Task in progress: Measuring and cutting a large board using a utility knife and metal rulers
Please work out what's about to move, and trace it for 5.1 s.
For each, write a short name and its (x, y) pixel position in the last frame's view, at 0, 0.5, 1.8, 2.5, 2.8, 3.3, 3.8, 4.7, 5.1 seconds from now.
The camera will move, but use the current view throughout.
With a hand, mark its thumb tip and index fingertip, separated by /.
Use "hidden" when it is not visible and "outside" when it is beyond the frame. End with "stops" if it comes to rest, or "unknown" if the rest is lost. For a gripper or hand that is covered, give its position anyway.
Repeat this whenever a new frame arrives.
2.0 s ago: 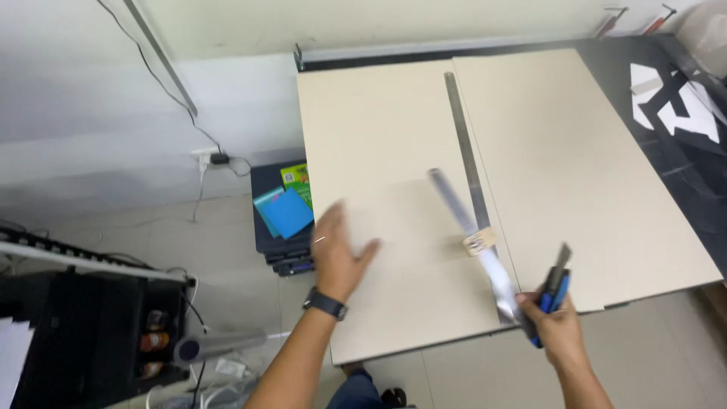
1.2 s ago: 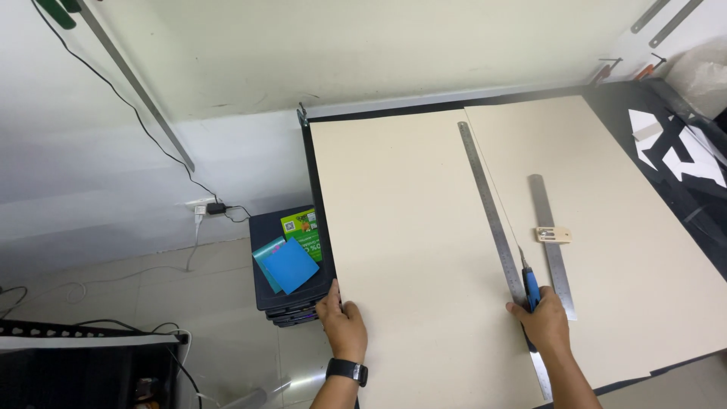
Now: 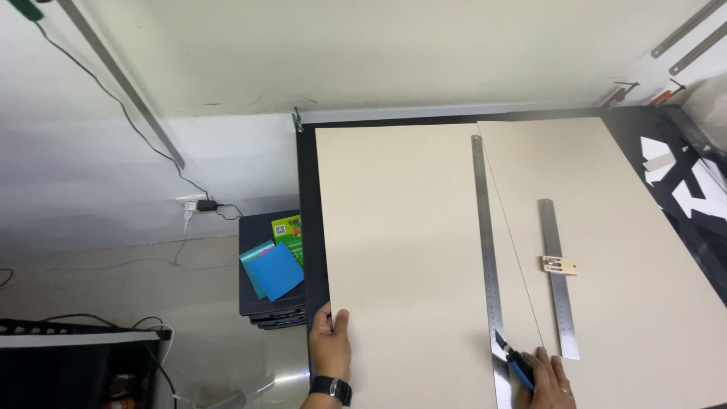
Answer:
blue and black utility knife: (518, 364) (501, 323) (403, 173) (392, 163) (388, 161) (392, 160) (417, 242) (408, 237) (406, 236)
long steel ruler: (490, 261) (485, 260) (381, 231) (380, 225) (387, 224) (388, 231) (391, 240) stops
large beige board: (415, 267) (413, 265) (421, 246) stops
left hand: (342, 311)/(336, 303) (362, 304)/(346, 279) (391, 247)/(378, 202) (392, 254)/(380, 206) (398, 254)/(385, 205) (398, 263)/(387, 207) (399, 265)/(388, 207) (399, 264)/(389, 207) (404, 262)/(391, 206)
right hand: (518, 368)/(527, 354) (482, 337)/(501, 337) (406, 188)/(408, 165) (395, 175)/(395, 156) (392, 173)/(393, 156) (395, 172)/(395, 157) (422, 265)/(421, 237) (413, 259)/(413, 234) (414, 255)/(412, 232)

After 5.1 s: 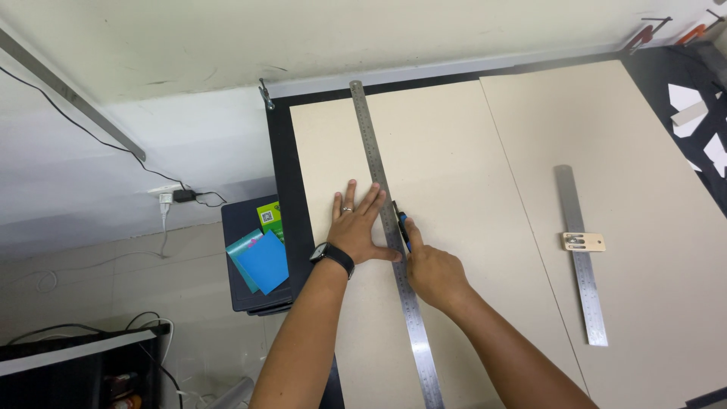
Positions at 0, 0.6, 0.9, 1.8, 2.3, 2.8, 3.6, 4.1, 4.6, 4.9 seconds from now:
blue and black utility knife: (404, 229) (405, 228) (422, 212) (383, 138) (381, 139) (376, 138) (399, 165) (437, 312) (432, 317) (429, 315)
long steel ruler: (392, 233) (391, 231) (390, 229) (383, 211) (381, 211) (383, 212) (387, 228) stops
left hand: (404, 260)/(384, 194) (402, 257)/(382, 194) (401, 258)/(380, 195) (391, 223)/(370, 167) (389, 227)/(370, 171) (391, 227)/(371, 172) (388, 237)/(372, 170) stops
right hand: (414, 252)/(410, 223) (415, 254)/(410, 224) (423, 235)/(421, 206) (389, 156)/(386, 130) (388, 157)/(384, 132) (383, 155)/(381, 133) (398, 184)/(400, 160) (444, 343)/(443, 300) (439, 350)/(440, 305) (437, 350)/(437, 304)

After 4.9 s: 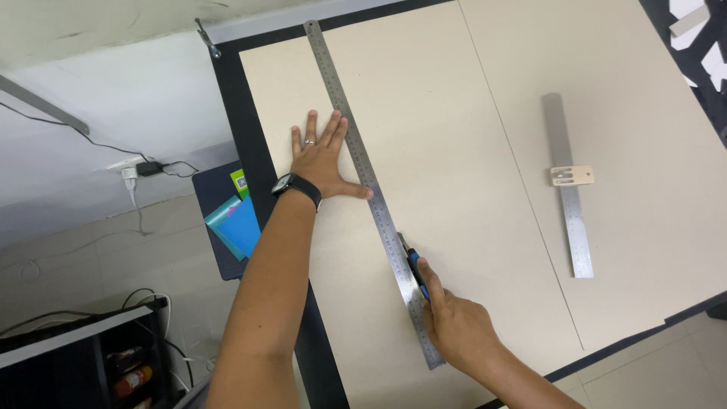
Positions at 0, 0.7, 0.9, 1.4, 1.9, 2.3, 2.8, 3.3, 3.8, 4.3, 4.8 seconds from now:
blue and black utility knife: (417, 272) (414, 271) (417, 272) (360, 96) (344, 84) (341, 83) (344, 82) (425, 251) (418, 289) (421, 276) (413, 271)
right hand: (427, 306)/(424, 260) (424, 307)/(423, 261) (427, 303)/(423, 259) (364, 120)/(362, 88) (354, 105)/(347, 76) (348, 105)/(341, 76) (355, 103)/(348, 78) (430, 277)/(430, 235) (427, 322)/(426, 279) (429, 310)/(426, 263) (419, 302)/(419, 259)

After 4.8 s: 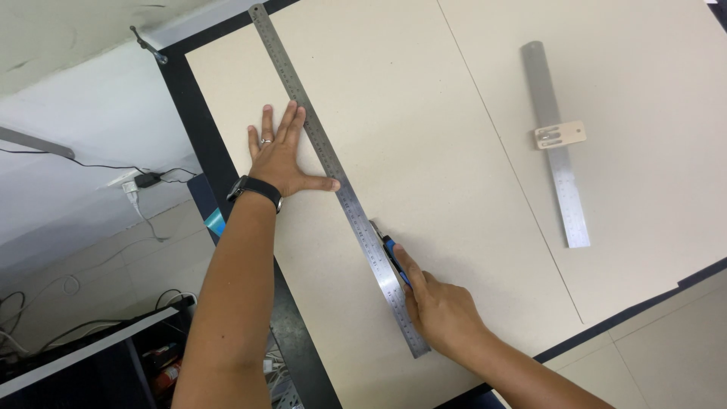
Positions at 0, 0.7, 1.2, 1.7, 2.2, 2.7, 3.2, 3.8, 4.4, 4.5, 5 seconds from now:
blue and black utility knife: (396, 260) (394, 256) (380, 173) (281, 42) (290, 60) (392, 258) (343, 120) (280, 39) (386, 240) (407, 271) (327, 85)
long steel ruler: (334, 173) (338, 178) (336, 178) (327, 170) (335, 175) (336, 176) (340, 188) (331, 170) (332, 170) (333, 171) (339, 181)
right hand: (406, 291)/(401, 247) (409, 293)/(401, 246) (394, 206)/(379, 162) (291, 62)/(283, 30) (309, 84)/(300, 58) (408, 294)/(397, 245) (352, 151)/(341, 115) (288, 55)/(281, 32) (402, 270)/(390, 226) (424, 310)/(414, 258) (336, 110)/(325, 66)

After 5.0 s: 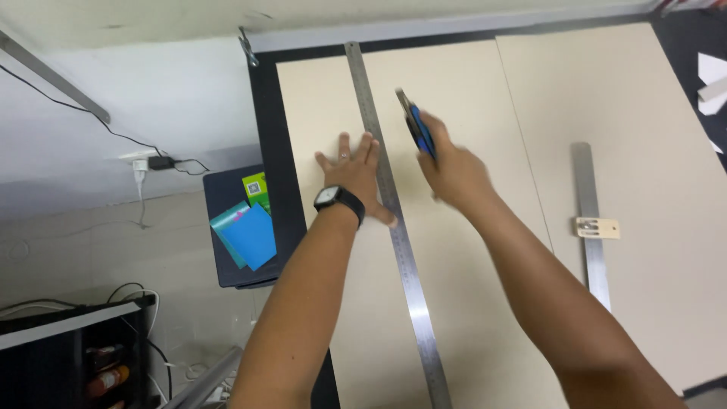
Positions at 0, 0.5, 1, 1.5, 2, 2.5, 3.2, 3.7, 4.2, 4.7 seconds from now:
blue and black utility knife: (419, 130) (369, 71) (408, 208) (453, 299) (447, 131) (368, 65) (375, 86) (409, 204) (440, 315) (437, 157)
long steel ruler: (394, 216) (388, 200) (392, 208) (392, 209) (392, 202) (390, 201) (391, 203) (393, 207) stops
right hand: (422, 153)/(421, 113) (382, 84)/(371, 63) (421, 238)/(414, 202) (468, 327)/(453, 284) (456, 146)/(451, 118) (379, 80)/(376, 65) (397, 106)/(381, 93) (419, 234)/(416, 206) (449, 357)/(451, 309) (439, 186)/(440, 152)

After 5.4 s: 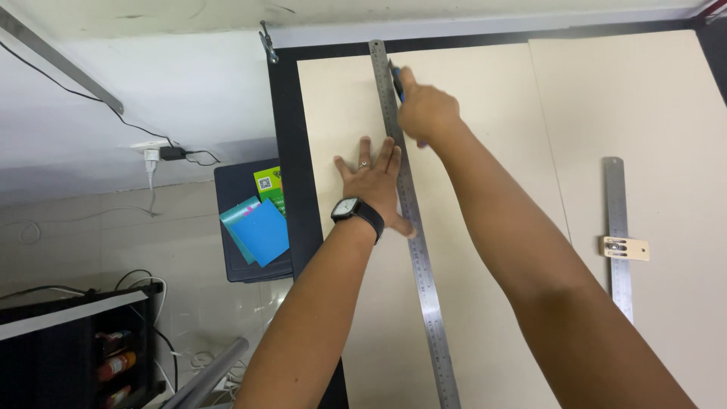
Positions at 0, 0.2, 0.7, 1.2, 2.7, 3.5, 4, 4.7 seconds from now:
blue and black utility knife: (398, 84) (413, 151) (449, 316) (516, 380) (502, 356) (454, 318) (449, 304) outside
long steel ruler: (410, 214) (411, 219) (410, 216) (409, 238) (418, 303) (418, 299) (434, 302) (432, 310)
left hand: (411, 236)/(397, 151) (411, 234)/(397, 150) (411, 236)/(396, 147) (410, 257)/(398, 165) (438, 379)/(417, 316) (438, 382)/(419, 306) (453, 399)/(435, 315) outside/(434, 316)
right hand: (408, 106)/(406, 84) (421, 176)/(416, 154) (455, 356)/(459, 309) outside/(518, 389) (499, 389)/(514, 342) (464, 351)/(458, 307) (459, 332)/(454, 292) outside

